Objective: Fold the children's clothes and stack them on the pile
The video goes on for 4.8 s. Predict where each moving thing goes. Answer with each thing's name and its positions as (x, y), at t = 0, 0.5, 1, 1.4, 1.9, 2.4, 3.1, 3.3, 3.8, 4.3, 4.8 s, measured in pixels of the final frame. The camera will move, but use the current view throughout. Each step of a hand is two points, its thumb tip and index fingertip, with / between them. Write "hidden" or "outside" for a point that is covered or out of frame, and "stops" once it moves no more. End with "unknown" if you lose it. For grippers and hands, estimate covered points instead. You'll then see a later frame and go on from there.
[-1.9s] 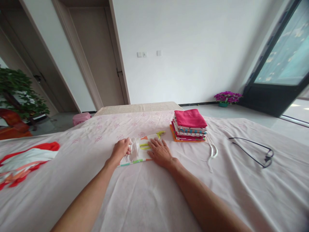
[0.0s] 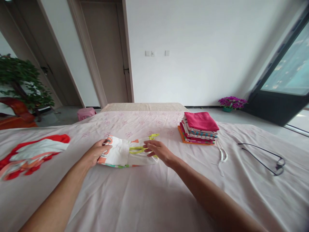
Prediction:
white printed top with lime-green straps: (127, 153) (132, 155) (141, 151) (143, 151) (143, 151) (142, 150) (142, 149) (143, 149) (143, 152) stops
left hand: (115, 147)/(112, 143) (131, 139)/(127, 134) (134, 142)/(135, 137) (140, 149)/(141, 142) (144, 156)/(143, 145) (149, 164)/(149, 157) (150, 161)/(151, 163) (151, 160)/(151, 162) (135, 147)/(138, 146) (135, 154)/(138, 146) (129, 149)/(128, 146)
right hand: (146, 144)/(143, 144) (136, 139)/(133, 143) unknown

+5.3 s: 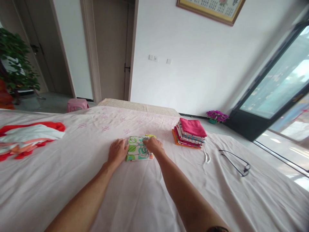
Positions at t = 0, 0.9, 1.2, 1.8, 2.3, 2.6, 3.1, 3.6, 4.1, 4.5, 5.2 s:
white printed top with lime-green straps: (141, 148) (140, 149) (149, 146) (201, 115) (201, 120) (201, 120) (200, 121) (199, 122) (193, 124) stops

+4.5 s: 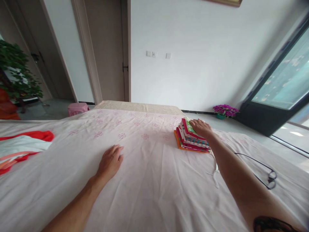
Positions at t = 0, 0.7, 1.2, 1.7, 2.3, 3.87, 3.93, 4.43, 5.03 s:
white tank top with coral trim: (19, 148) (19, 148) (19, 148) outside (8, 166) (105, 173) (105, 172) (104, 170) (133, 166)
left hand: (120, 154)/(123, 148) (120, 154)/(123, 148) (104, 152)/(108, 145) (32, 149)/(39, 144) (84, 138)/(86, 134) (118, 178)/(123, 181) (119, 179)/(124, 182) (115, 179)/(123, 178) (97, 162)/(106, 156)
right hand: (191, 124)/(189, 122) (187, 117)/(188, 113) (144, 158)/(145, 149) (144, 157)/(144, 149) (145, 157)/(144, 149) (144, 159)/(140, 156) (142, 162)/(138, 160) (132, 168)/(131, 171) (170, 144)/(168, 144)

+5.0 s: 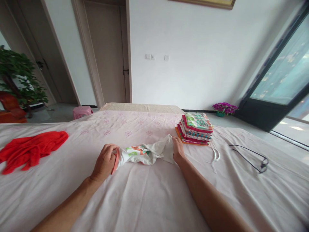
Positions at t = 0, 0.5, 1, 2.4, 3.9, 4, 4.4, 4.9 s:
white tank top with coral trim: (144, 153) (144, 154) (139, 156) (137, 150) (136, 151) (136, 151) (137, 153) (133, 154)
left hand: (111, 154)/(118, 149) (107, 155)/(113, 157) (116, 153)/(118, 156) (99, 125)/(96, 128) unknown
right hand: (173, 138)/(171, 138) (172, 138)/(172, 134) (156, 151)/(156, 149) (169, 128)/(171, 131) (166, 144)/(159, 143) (144, 144)/(142, 136) (151, 141)/(154, 135) (136, 138)/(138, 132)

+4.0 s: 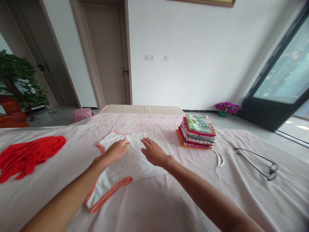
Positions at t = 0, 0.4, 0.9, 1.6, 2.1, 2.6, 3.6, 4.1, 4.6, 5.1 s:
white tank top with coral trim: (134, 158) (136, 158) (132, 160) (134, 157) (133, 158) (136, 161) (136, 161) (136, 161) (136, 161) (134, 164)
left hand: (127, 145)/(130, 143) (122, 145)/(119, 139) (125, 142)/(122, 137) (111, 155)/(112, 152) (94, 195)/(103, 196) (128, 166)/(129, 160) (125, 171)/(124, 157) (125, 170)/(124, 157) (124, 171)/(124, 159) (106, 185)/(110, 176)
right hand: (143, 150)/(141, 141) (151, 146)/(154, 139) (135, 142)/(138, 136) (161, 150)/(161, 147) (175, 172)/(165, 172) (143, 165)/(141, 154) (142, 153)/(144, 143) (151, 137)/(154, 132) (162, 150)/(163, 142) (166, 158)/(165, 150)

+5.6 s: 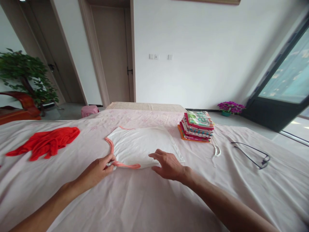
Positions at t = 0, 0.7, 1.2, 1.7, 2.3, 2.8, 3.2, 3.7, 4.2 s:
white tank top with coral trim: (141, 147) (140, 129) (101, 123) (116, 146) (138, 149) (133, 152) (133, 148) (134, 145) (135, 146)
left hand: (114, 165)/(115, 166) (119, 109)/(117, 110) (64, 95)/(60, 94) (119, 99)/(118, 100) (143, 125)/(142, 125) (115, 131)/(111, 131) (111, 126)/(109, 127) (119, 142)/(119, 140) (98, 164)/(106, 164)
right hand: (155, 168)/(150, 156) (148, 131)/(150, 121) (126, 147)/(123, 147) unknown

